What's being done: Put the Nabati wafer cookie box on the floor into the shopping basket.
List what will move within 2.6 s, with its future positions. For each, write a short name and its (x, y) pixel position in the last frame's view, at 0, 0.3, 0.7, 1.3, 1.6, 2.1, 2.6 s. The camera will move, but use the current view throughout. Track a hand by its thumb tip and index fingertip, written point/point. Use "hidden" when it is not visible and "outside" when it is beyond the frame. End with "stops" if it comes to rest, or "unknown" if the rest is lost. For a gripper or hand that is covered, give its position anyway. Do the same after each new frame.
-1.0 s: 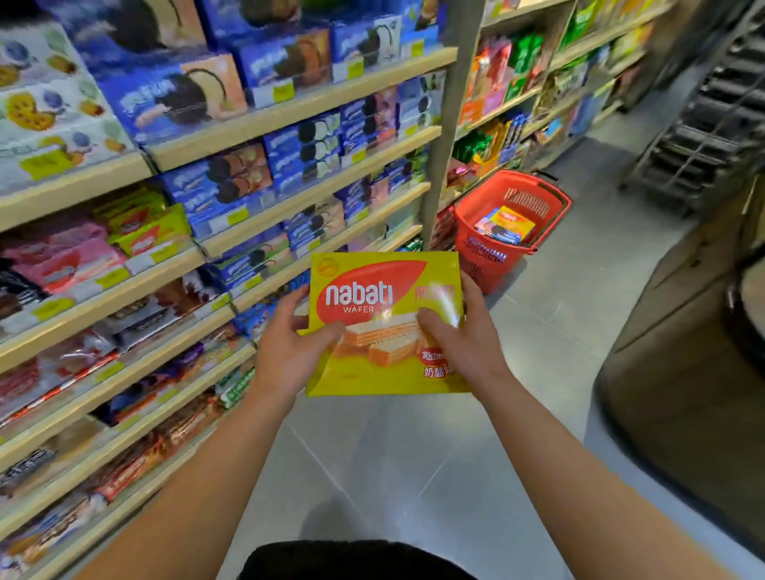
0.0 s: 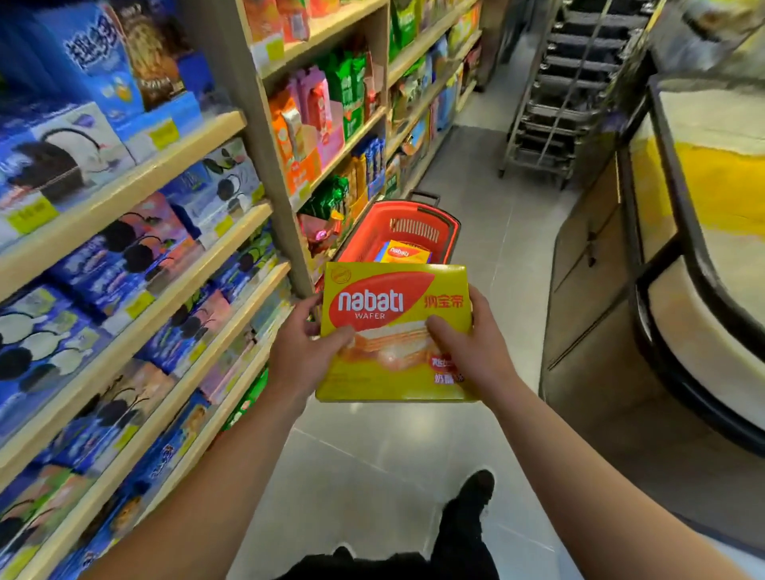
yellow Nabati wafer box: (396, 332) (469, 273) (499, 238) (484, 177) (460, 171) (432, 205) (406, 243)
left hand: (353, 325)/(329, 293) (440, 270)/(415, 245) (477, 234)/(452, 223) (464, 181)/(446, 179) (449, 173)/(428, 180) (431, 206)/(413, 220) (407, 248)/(393, 252)
right hand: (430, 317)/(457, 284) (494, 262)/(511, 238) (518, 227)/(524, 210) (495, 167)/(498, 161) (464, 161)/(461, 157) (432, 196)/(423, 198) (408, 237)/(400, 232)

